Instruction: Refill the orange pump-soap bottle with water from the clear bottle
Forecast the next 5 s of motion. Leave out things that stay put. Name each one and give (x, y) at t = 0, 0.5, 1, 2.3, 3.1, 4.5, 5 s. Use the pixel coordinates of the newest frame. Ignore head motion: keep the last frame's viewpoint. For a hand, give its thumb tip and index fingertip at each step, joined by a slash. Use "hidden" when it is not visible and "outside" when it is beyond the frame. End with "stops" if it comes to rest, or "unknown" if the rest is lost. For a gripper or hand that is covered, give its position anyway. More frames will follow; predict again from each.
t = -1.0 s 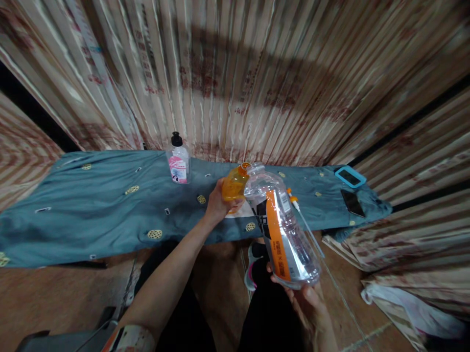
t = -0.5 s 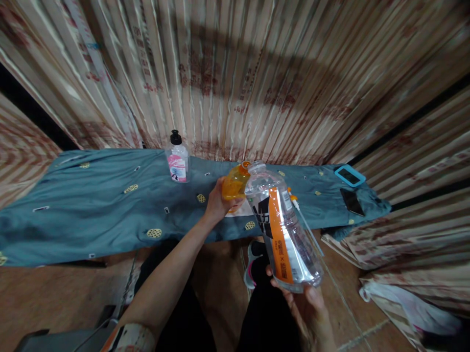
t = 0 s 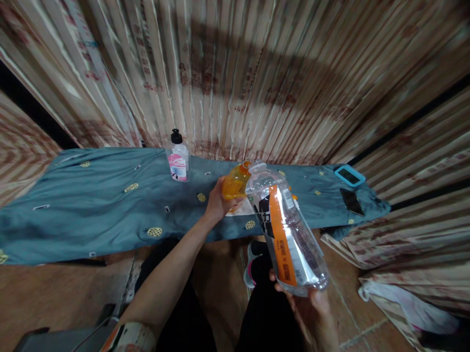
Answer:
right hand: (308, 285)/(299, 258) (317, 288)/(299, 265) (319, 288)/(298, 266) (316, 287)/(298, 256) (314, 284)/(304, 247) (313, 284)/(304, 243) (315, 284)/(301, 264)

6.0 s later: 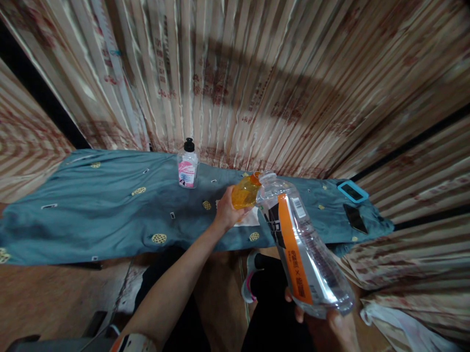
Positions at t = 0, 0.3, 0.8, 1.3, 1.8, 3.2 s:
right hand: (331, 306)/(311, 288) (331, 307)/(314, 274) (331, 307)/(313, 274) (331, 308)/(309, 290) (331, 309)/(308, 290) (330, 308)/(314, 271)

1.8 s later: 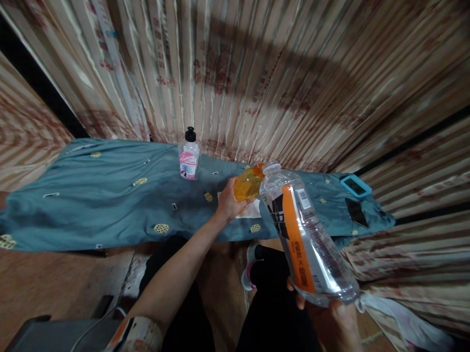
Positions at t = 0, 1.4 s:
right hand: (333, 297)/(309, 279) (332, 296)/(315, 262)

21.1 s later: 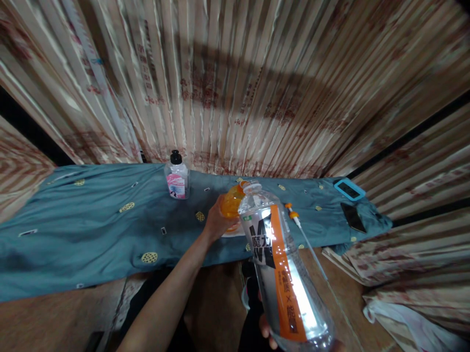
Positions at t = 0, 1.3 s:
right hand: (337, 332)/(278, 286) (341, 341)/(278, 280)

